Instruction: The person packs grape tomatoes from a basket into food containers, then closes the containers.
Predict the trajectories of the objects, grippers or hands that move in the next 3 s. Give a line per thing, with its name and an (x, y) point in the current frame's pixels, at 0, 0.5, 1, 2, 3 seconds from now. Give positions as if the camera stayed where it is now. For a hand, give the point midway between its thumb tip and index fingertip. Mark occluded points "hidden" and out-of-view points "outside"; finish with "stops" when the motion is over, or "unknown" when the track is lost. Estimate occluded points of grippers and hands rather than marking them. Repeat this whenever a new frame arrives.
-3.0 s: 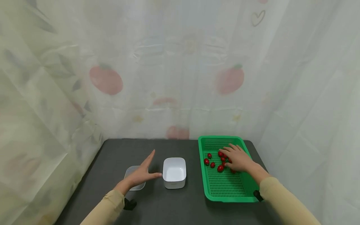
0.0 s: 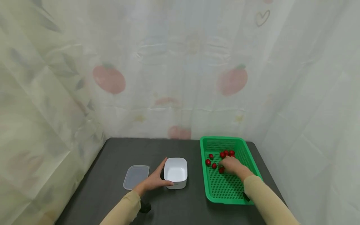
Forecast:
red grape tomato: (222, 170) (222, 173) (221, 170) (212, 153) (185, 156)
right hand: (217, 171) (218, 173) (218, 171) (209, 154) (181, 158)

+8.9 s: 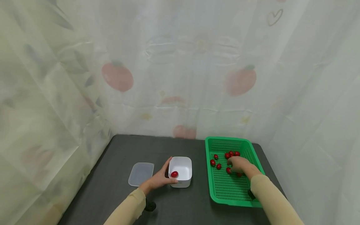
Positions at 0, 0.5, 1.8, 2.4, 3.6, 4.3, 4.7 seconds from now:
red grape tomato: (228, 170) (228, 170) (228, 168) (219, 157) (191, 157) (179, 162) (179, 166)
right hand: (225, 169) (225, 169) (224, 169) (216, 157) (186, 158) (175, 164) (174, 168)

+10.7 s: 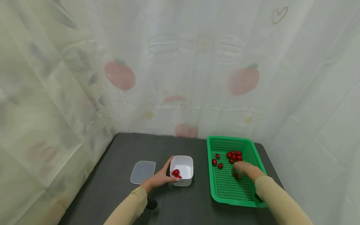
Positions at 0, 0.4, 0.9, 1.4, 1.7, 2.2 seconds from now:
red grape tomato: (236, 176) (234, 166) (224, 152) (209, 148) (200, 150) (192, 152)
right hand: (234, 177) (230, 167) (219, 153) (204, 149) (195, 150) (187, 153)

